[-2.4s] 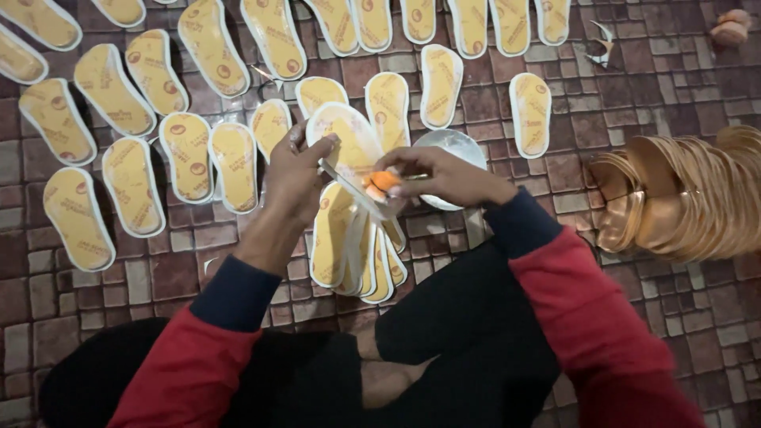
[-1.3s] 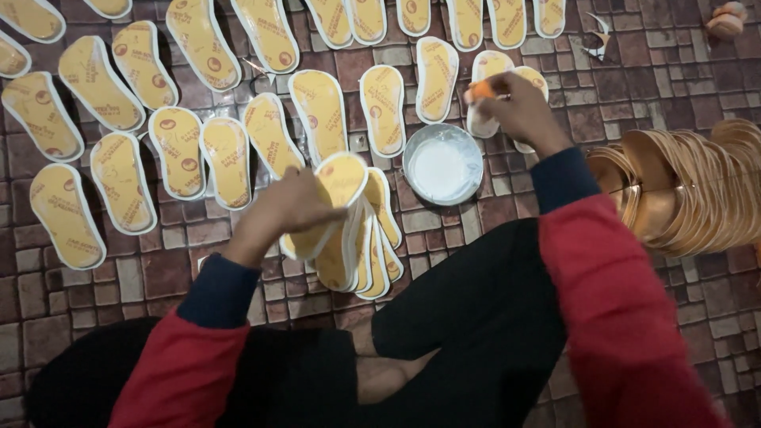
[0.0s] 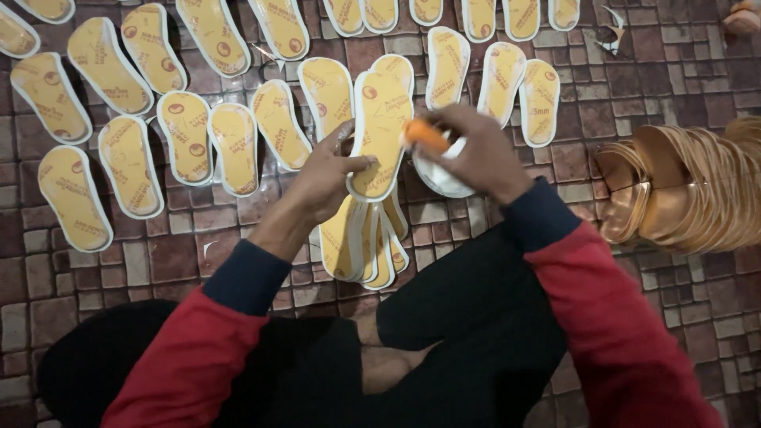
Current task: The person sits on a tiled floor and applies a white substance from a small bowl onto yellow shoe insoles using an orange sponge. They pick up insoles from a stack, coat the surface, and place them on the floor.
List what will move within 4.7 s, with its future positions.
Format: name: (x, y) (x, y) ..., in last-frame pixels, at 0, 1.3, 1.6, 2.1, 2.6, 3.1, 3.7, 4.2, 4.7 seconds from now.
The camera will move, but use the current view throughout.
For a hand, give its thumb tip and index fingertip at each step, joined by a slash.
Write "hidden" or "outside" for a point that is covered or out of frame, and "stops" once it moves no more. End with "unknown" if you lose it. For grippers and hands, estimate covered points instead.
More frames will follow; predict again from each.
orange sponge: (424, 136) (394, 113) (390, 165) (401, 125) (387, 172) (410, 108) (394, 115) (392, 149) (536, 54)
yellow insole with white rim: (378, 136) (371, 177) (342, 146) (340, 110) (338, 101) (343, 151) (362, 167) (338, 143) (510, 45)
left hand: (371, 163)/(366, 120) (380, 168)/(369, 120) (342, 129)/(320, 98) (362, 145)/(347, 117) (352, 128)/(341, 111) (352, 121)/(338, 111) (375, 132)/(367, 120) (313, 109)/(310, 97) (374, 169)/(349, 160)
right hand: (416, 152)/(421, 121) (401, 130)/(389, 100) (395, 176)/(378, 153) (403, 132)/(399, 112) (387, 187)/(379, 160) (406, 125)/(410, 93) (401, 133)/(388, 101) (400, 159)/(389, 137) (538, 65)/(527, 57)

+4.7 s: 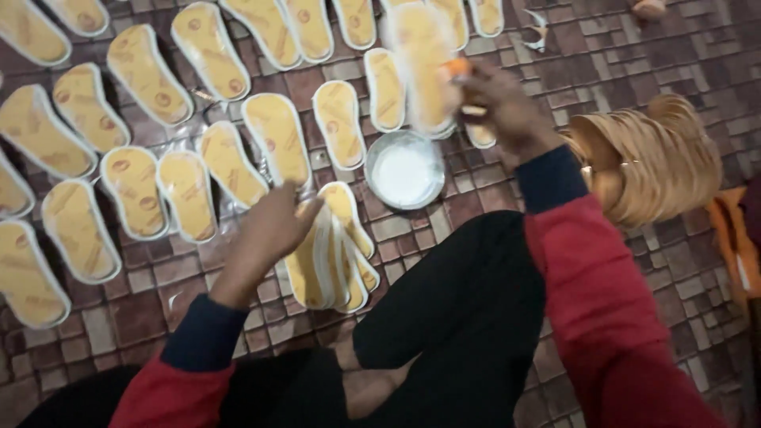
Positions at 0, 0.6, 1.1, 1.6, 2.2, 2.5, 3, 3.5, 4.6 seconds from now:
orange sponge: (455, 69) (531, 96) (406, 167) (450, 157) (371, 139) (330, 238) (350, 142) (335, 146) (337, 199)
yellow insole with white rim: (423, 68) (522, 96) stops
yellow insole with white rim: (308, 259) (312, 247) (294, 196) (305, 169) (316, 171) (300, 167) (300, 204) (305, 202) (260, 144)
left hand: (324, 197)/(301, 190) (337, 260)/(299, 252) (313, 160)/(294, 176) (317, 181)/(306, 156) (326, 195)/(314, 152) (311, 184)/(297, 148) (311, 182)/(296, 157) (312, 175)/(301, 145) (305, 166)/(294, 147)
right hand: (459, 79)/(449, 72) (526, 94)/(532, 89) (405, 178)/(400, 161) (449, 169)/(441, 150) (359, 150)/(366, 121) (332, 252)/(317, 226) (341, 157)/(341, 122) (344, 161)/(327, 134) (328, 215)/(322, 184)

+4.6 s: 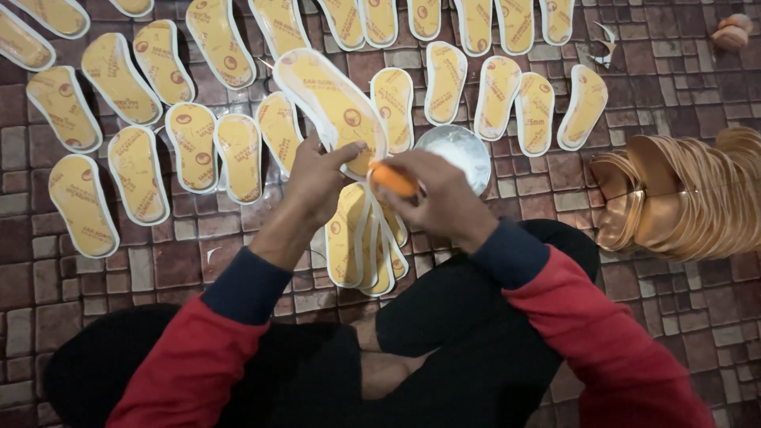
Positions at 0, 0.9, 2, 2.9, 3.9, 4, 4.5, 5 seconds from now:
orange sponge: (392, 180) (406, 114) (441, 133) (654, 104) (519, 104) (485, 126) (466, 156) (491, 157)
yellow insole with white rim: (334, 112) (367, 175) (414, 106) (642, 94) (639, 107) stops
yellow insole with white rim: (346, 235) (346, 235) (346, 235) (358, 226) (348, 224) (351, 218) (361, 141) (353, 144)
left hand: (366, 143)/(355, 123) (377, 150)/(372, 131) (367, 139)/(360, 128) (370, 191)/(332, 201) (355, 219)/(333, 184) (377, 199)/(345, 168) (360, 141)/(350, 132) (362, 146)/(347, 123)
right hand: (381, 194)/(380, 162) (411, 130)/(400, 99) (448, 141)/(435, 125) (641, 138)/(645, 107) (513, 112)/(512, 86) (474, 135)/(473, 117) (461, 166)/(459, 147) (489, 168)/(491, 148)

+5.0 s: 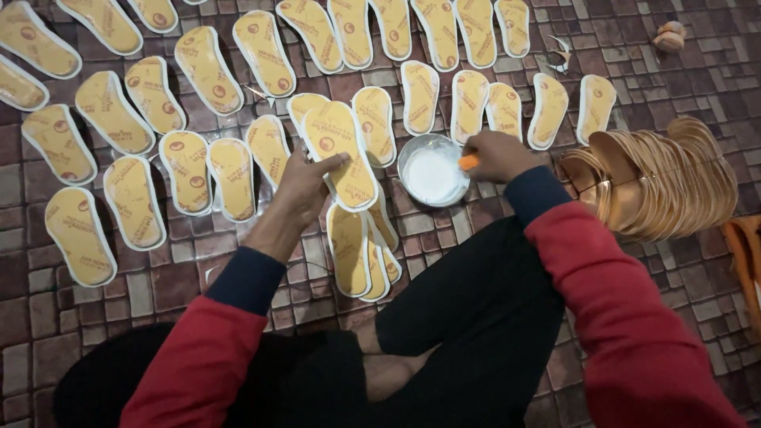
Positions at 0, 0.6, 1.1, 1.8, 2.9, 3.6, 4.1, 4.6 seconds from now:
orange sponge: (468, 162) (463, 140) (402, 137) (396, 125) (365, 173) (366, 140) (395, 115) (369, 119)
yellow insole with white rim: (340, 156) (353, 167) (357, 158) (331, 148) (302, 155) (300, 120) (298, 115) (334, 176)
left hand: (348, 158)/(333, 139) (360, 175)/(350, 153) (359, 168)/(356, 145) (335, 143)/(306, 115) (298, 135)/(282, 116) (344, 149)/(335, 134) (323, 142)/(291, 114) (364, 161)/(355, 143)
right hand: (468, 172)/(467, 154) (458, 152)/(460, 129) (391, 147)/(398, 121) (392, 137)/(394, 108) (372, 183)/(350, 161) (372, 153)/(356, 128) (391, 127)/(392, 106) (373, 132)/(363, 101)

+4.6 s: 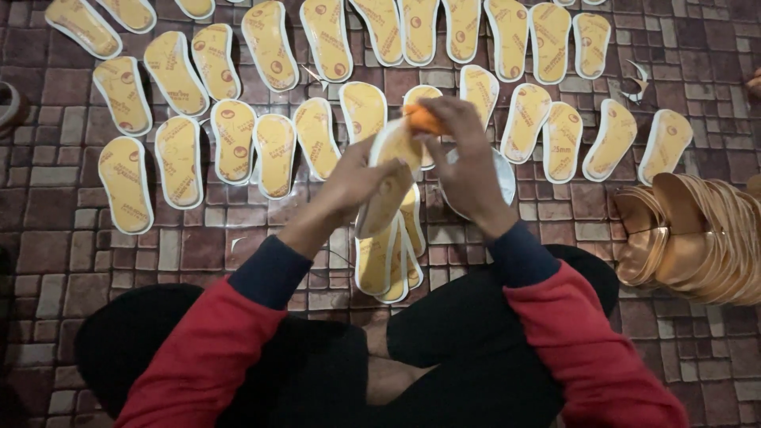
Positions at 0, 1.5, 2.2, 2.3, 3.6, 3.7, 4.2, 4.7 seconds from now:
orange sponge: (423, 119) (412, 145) (468, 177) (463, 179) (432, 146) (404, 182) (429, 127) (425, 122)
yellow insole with white rim: (388, 178) (363, 121) stops
yellow insole with white rim: (375, 252) (375, 252) (375, 242) (379, 242) (388, 143) (382, 134) (363, 150) (377, 169)
left hand: (408, 161)/(402, 142) (363, 148)/(350, 122) (384, 250)/(356, 220) (392, 250)/(357, 215) (383, 161)/(380, 132) (374, 153)/(372, 126) (368, 138)/(350, 111) (384, 149)/(374, 121)
right hand: (425, 133)/(420, 99) (415, 151)/(408, 136) (466, 187)/(468, 171) (462, 187)/(464, 172) (418, 157)/(432, 128) (394, 200)/(396, 165) (422, 143)/(429, 112) (420, 137)/(420, 109)

